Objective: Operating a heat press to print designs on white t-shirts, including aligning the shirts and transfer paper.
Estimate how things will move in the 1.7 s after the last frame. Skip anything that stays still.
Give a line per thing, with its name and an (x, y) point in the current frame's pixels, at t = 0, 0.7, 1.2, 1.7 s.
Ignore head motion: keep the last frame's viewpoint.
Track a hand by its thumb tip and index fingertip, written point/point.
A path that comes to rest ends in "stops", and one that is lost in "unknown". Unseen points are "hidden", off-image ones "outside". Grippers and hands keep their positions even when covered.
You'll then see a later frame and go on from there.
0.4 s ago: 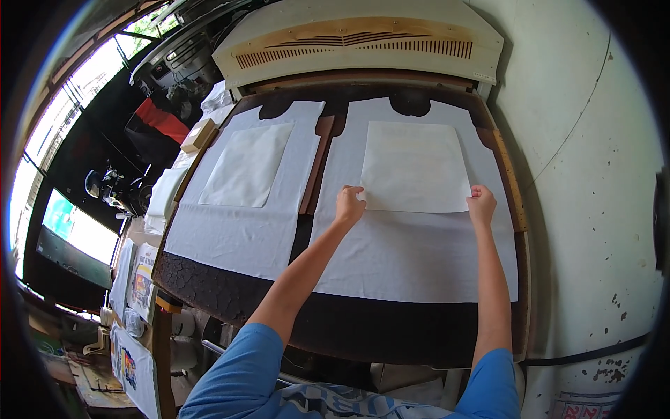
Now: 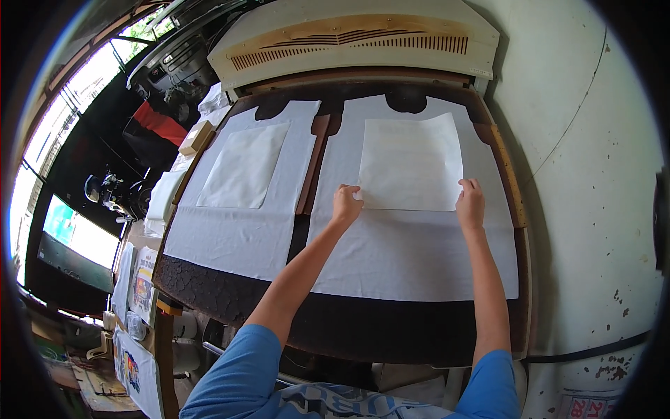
left hand: (361, 203)/(360, 189) (360, 203)/(361, 193) (339, 242)/(344, 228) (238, 345)/(239, 338)
right hand: (467, 191)/(463, 183) (467, 202)/(468, 197) (453, 216)/(460, 206) (331, 329)/(330, 322)

